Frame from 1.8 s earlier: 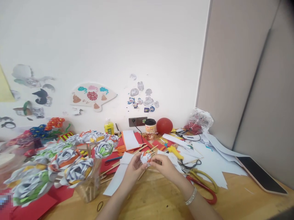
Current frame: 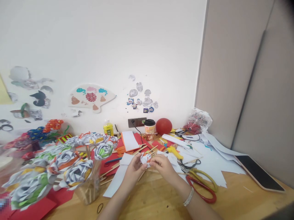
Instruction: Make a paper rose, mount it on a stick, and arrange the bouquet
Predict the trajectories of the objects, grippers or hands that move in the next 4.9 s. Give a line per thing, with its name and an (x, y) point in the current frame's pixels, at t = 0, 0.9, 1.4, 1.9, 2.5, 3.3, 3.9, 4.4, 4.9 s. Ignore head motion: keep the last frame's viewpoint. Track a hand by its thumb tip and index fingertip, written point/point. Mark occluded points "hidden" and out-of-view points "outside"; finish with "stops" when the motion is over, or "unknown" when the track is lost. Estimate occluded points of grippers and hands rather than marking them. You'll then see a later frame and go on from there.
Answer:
left hand: (147, 162)/(144, 154) (147, 162)/(144, 154) (149, 165)/(146, 155) (146, 164)/(145, 156) (147, 164)/(145, 155) (147, 165)/(145, 156) (148, 169)/(146, 152) (149, 167)/(144, 153) (148, 166)/(144, 154)

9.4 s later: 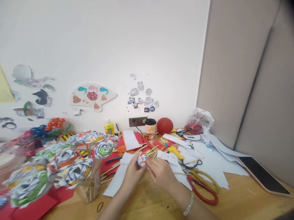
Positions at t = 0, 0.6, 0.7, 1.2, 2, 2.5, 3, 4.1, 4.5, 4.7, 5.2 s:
left hand: (146, 164)/(142, 152) (145, 160)/(146, 153) (145, 160)/(148, 156) (142, 158)/(146, 158) (142, 158)/(143, 155) (146, 163)/(145, 153) (145, 161)/(145, 154) (145, 162)/(142, 151) (144, 162)/(144, 153) (145, 163)/(145, 156) (144, 165)/(143, 154)
right hand: (149, 167)/(145, 163) (153, 159)/(152, 162) (153, 161)/(152, 164) (149, 162)/(148, 166) (148, 164)/(148, 166) (151, 159)/(150, 163) (149, 161)/(149, 163) (149, 162)/(149, 165) (149, 163)/(148, 166) (149, 164)/(148, 166) (148, 165)/(147, 168)

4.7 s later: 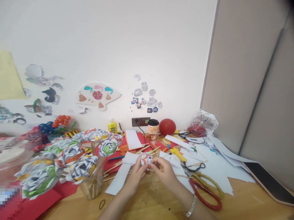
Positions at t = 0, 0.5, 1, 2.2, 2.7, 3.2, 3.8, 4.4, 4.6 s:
left hand: (147, 163)/(148, 156) (146, 165)/(145, 154) (146, 165)/(146, 152) (147, 161)/(145, 152) (149, 166)/(146, 153) (148, 162)/(146, 152) (147, 161)/(145, 152) (148, 160)/(143, 152) (147, 159)/(143, 151)

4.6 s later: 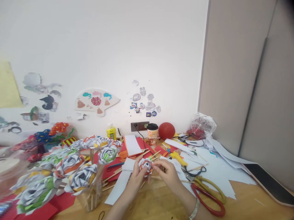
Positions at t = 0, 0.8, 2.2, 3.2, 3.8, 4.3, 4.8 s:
left hand: (147, 164)/(143, 156) (148, 173)/(149, 164) (146, 171)/(151, 174) (143, 165)/(146, 175) (144, 165)/(148, 173) stops
right hand: (154, 166)/(152, 167) (152, 172)/(151, 174) (153, 171)/(151, 173) (152, 171)/(152, 175) (152, 170)/(153, 172) (151, 170)/(152, 175) (151, 170)/(153, 175)

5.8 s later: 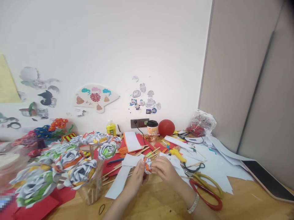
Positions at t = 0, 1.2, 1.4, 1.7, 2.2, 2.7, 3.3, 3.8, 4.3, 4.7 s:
left hand: (144, 161)/(146, 170) (143, 160)/(146, 170) (144, 160)/(147, 171) (143, 160)/(148, 171) (143, 160)/(148, 164) (149, 164)/(148, 154) stops
right hand: (151, 167)/(151, 173) (149, 167)/(150, 172) (148, 171)/(151, 171) (151, 168)/(151, 172) (151, 168)/(151, 172) (153, 164)/(154, 167) (151, 163)/(153, 167) (153, 165)/(151, 170) (152, 164)/(152, 168) (152, 164)/(152, 167)

